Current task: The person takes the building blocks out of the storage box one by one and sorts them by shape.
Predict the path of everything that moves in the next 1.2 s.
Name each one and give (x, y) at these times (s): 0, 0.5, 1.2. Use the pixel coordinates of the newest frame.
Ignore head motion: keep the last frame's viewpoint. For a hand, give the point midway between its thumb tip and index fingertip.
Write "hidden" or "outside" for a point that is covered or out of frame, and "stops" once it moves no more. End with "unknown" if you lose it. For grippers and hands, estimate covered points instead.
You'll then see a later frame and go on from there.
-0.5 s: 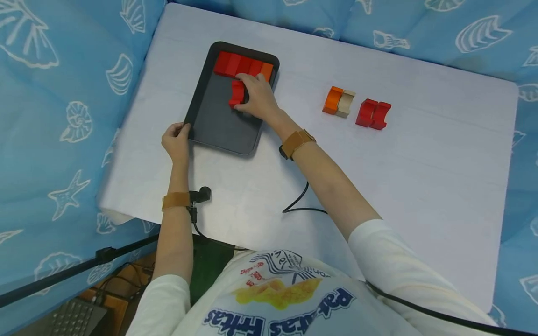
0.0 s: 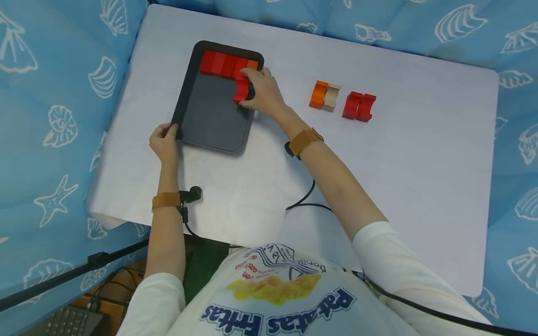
red arch block: (241, 90) (276, 82) (314, 80)
right hand: (245, 89) (277, 82) (315, 81)

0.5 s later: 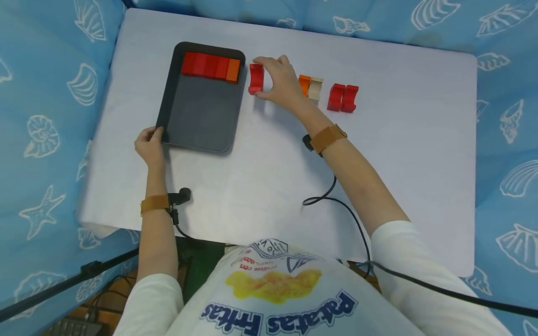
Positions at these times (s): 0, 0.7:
red arch block: (256, 79) (293, 75)
right hand: (258, 79) (295, 75)

